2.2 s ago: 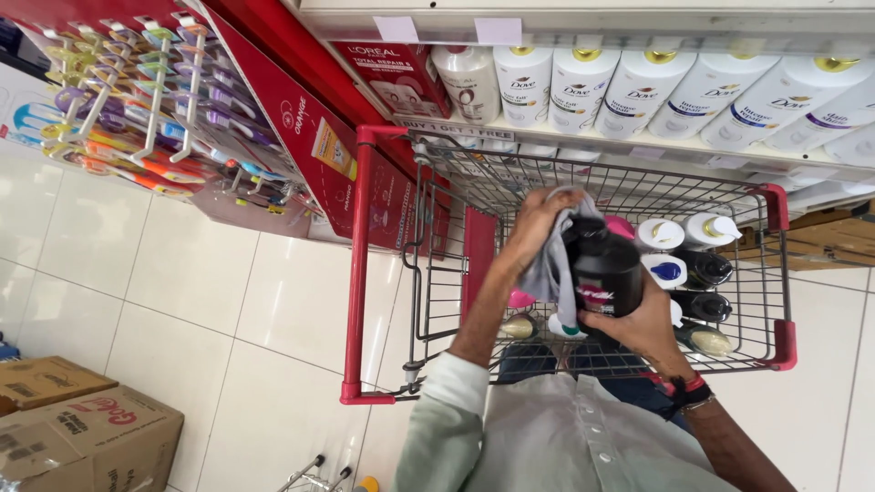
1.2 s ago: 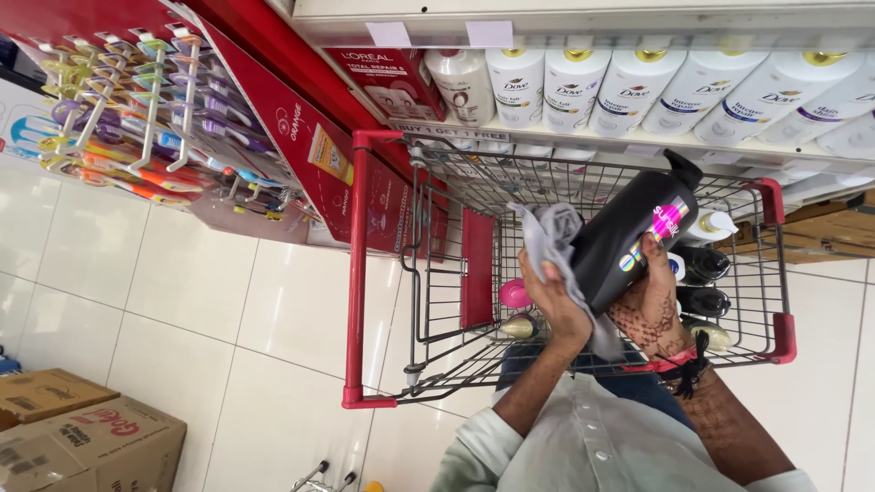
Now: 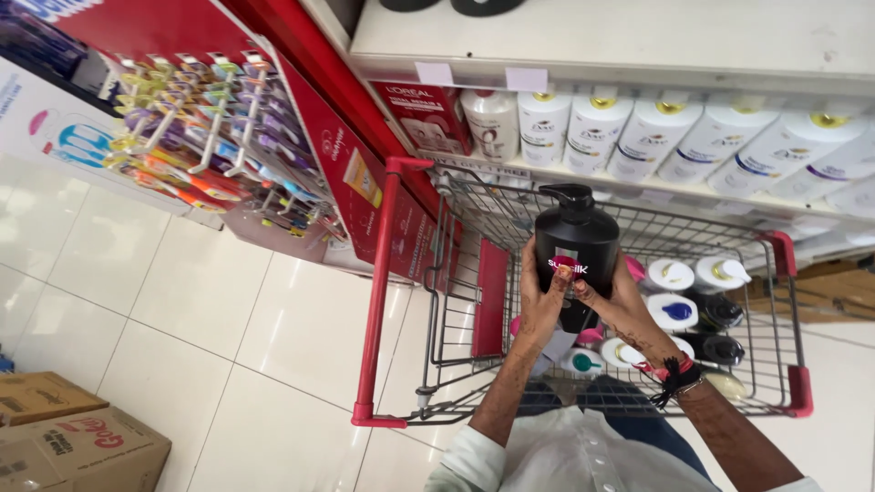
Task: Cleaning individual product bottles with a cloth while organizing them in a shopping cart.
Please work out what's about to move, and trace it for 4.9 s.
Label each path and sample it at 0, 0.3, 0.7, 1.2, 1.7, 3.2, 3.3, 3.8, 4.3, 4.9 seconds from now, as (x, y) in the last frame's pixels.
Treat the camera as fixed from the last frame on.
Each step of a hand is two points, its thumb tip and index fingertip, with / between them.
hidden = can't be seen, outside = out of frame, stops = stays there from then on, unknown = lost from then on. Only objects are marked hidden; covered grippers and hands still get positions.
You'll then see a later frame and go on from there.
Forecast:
black Sunsilk pump bottle: (576, 257) (531, 204) (489, 113) (468, 18) (462, 20) outside outside hidden hidden hidden
black Sunsilk pump bottle: (512, 236) (512, 236) (512, 236) (512, 236) (512, 236) (512, 236) (512, 236) (512, 236) (512, 236) (531, 245)
grey cleaning cloth: (554, 350) (554, 350) (554, 350) (554, 350) (554, 350) (554, 350) (554, 350) (554, 350) (553, 321) (547, 327)
left hand: (571, 271)/(539, 233) (523, 218)/(496, 186) (484, 132)/(456, 95) (461, 33)/(434, 0) (460, 27)/(436, 5) (462, 212)/(447, 204) (473, 223)/(459, 216) (526, 275)/(510, 257) (564, 342)/(546, 311) (548, 348)/(547, 341)
right hand: (578, 286)/(597, 235) (535, 231)/(555, 189) (496, 141)/(530, 85) (470, 45)/outside (464, 34)/outside (549, 224)/(546, 207) (561, 229)/(558, 211) (616, 244)/(616, 224) (592, 283)/(591, 259) (573, 298)/(573, 256)

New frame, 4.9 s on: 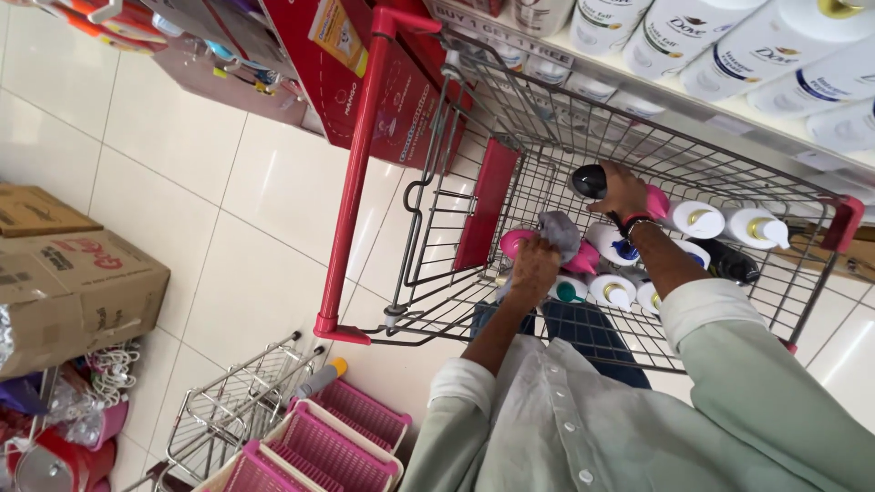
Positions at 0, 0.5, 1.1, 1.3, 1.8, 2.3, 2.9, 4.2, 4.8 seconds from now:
black Sunsilk pump bottle: (591, 182) (590, 173) (685, 326) (735, 372) hidden outside (825, 454) outside hidden
grey cleaning cloth: (554, 239) (545, 221) (620, 212) (614, 216) (589, 250) (608, 294) (637, 360) (617, 289) (719, 356)
left hand: (549, 261)/(549, 253) (545, 223)/(538, 218) (609, 208)/(605, 197) (593, 216)/(603, 188) (584, 246)/(602, 236) (565, 235)/(593, 236) (574, 253)/(617, 253) (593, 264)/(587, 255) (646, 282)/(665, 266)
right hand: (589, 210)/(602, 162) (587, 208)/(606, 178) (612, 257)/(648, 212) (633, 245)/(662, 209) (630, 242)/(655, 211) (646, 245)/(633, 229) (609, 280)/(678, 234) (607, 281)/(682, 249) (627, 271)/(688, 250)

